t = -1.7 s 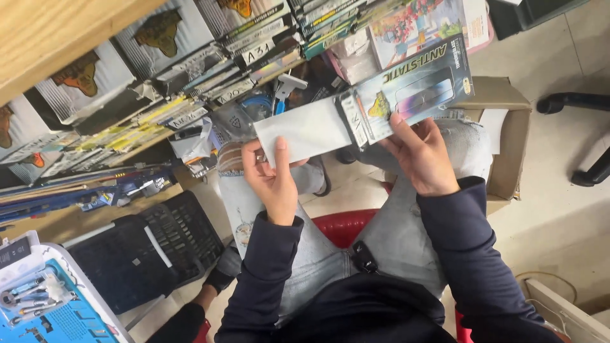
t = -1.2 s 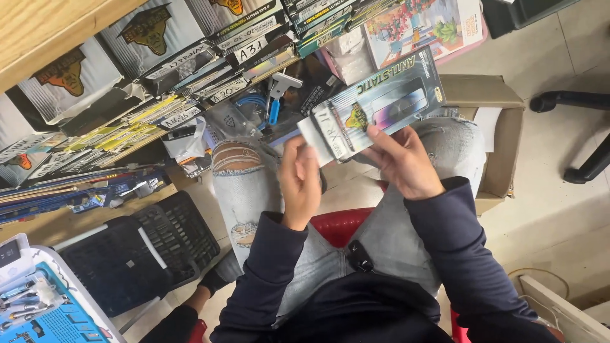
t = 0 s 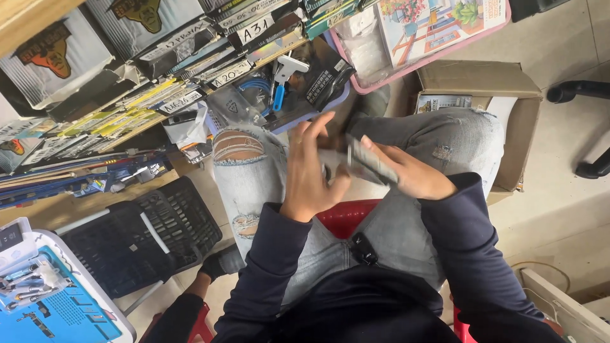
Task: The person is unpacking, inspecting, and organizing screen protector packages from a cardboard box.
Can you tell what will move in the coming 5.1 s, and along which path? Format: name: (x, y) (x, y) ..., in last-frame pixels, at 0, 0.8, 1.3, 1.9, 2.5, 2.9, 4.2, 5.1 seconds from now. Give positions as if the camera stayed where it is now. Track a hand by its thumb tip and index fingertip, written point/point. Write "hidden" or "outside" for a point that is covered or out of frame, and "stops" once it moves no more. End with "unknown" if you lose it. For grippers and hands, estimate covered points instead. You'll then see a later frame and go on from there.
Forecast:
anti-static screen protector box with handwritten label: (360, 160) (353, 141) (354, 142) (344, 133) (321, 193) (86, 256) hidden hidden
left hand: (343, 170)/(326, 114) (360, 170)/(327, 112) (361, 172)/(330, 113) (367, 159)/(314, 107) (295, 229)/(288, 190) (92, 288)/(69, 288) unknown
right hand: (364, 135)/(348, 145) (376, 123)/(367, 112) (376, 124)/(367, 116) (365, 140)/(372, 117) (398, 142)/(378, 118) (379, 124)/(376, 123) (370, 135)/(361, 133) (450, 129)/(446, 133)

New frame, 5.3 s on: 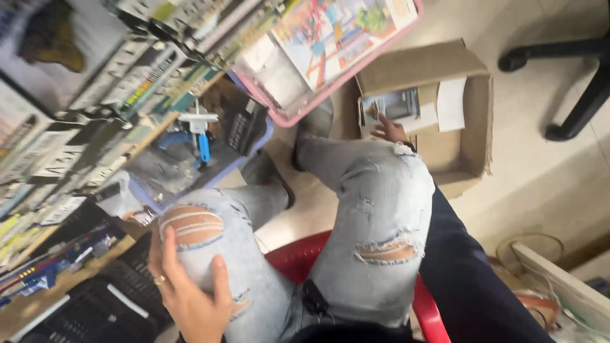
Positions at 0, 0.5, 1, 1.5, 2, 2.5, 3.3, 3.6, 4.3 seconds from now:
silver and black anti-static screen protector box: (390, 106) (390, 106) (389, 103) (389, 100) (387, 106) (421, 109) (228, 258) (223, 251) (239, 225)
left hand: (217, 257)/(170, 230) (212, 258)/(165, 231) (211, 255)/(163, 229) (210, 253)/(163, 227) (209, 253)/(165, 228) (198, 267)/(153, 241) (193, 252)/(214, 226) (196, 247)/(217, 230) (205, 230)/(221, 204)
right hand: (381, 114)/(378, 125) (380, 114)/(378, 112) (394, 110)/(425, 111) (402, 113)/(423, 94) (402, 105)/(419, 104) (452, 102)/(457, 103) (330, 157)/(324, 139) (329, 160)/(312, 152) (325, 162)/(311, 151)

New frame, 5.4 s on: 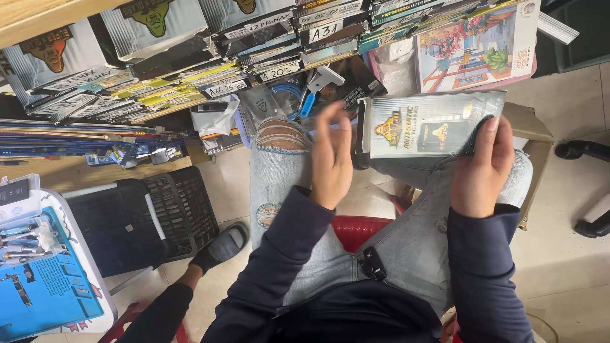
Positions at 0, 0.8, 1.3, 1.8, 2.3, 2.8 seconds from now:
silver and black anti-static screen protector box: (434, 125) (425, 155) (520, 194) (522, 195) (524, 196) (521, 176)
stack of white screen protector sleeves: hidden hidden (392, 160) (346, 176) (343, 180) (347, 173)
left hand: (343, 125)/(351, 109) (350, 128)/(371, 124) (354, 124)/(367, 125) (362, 132)/(374, 150) (364, 139)/(375, 156) (359, 130)/(375, 146)
right hand: (494, 122)/(476, 123) (462, 169)/(491, 134) (604, 265)/(602, 274) unknown

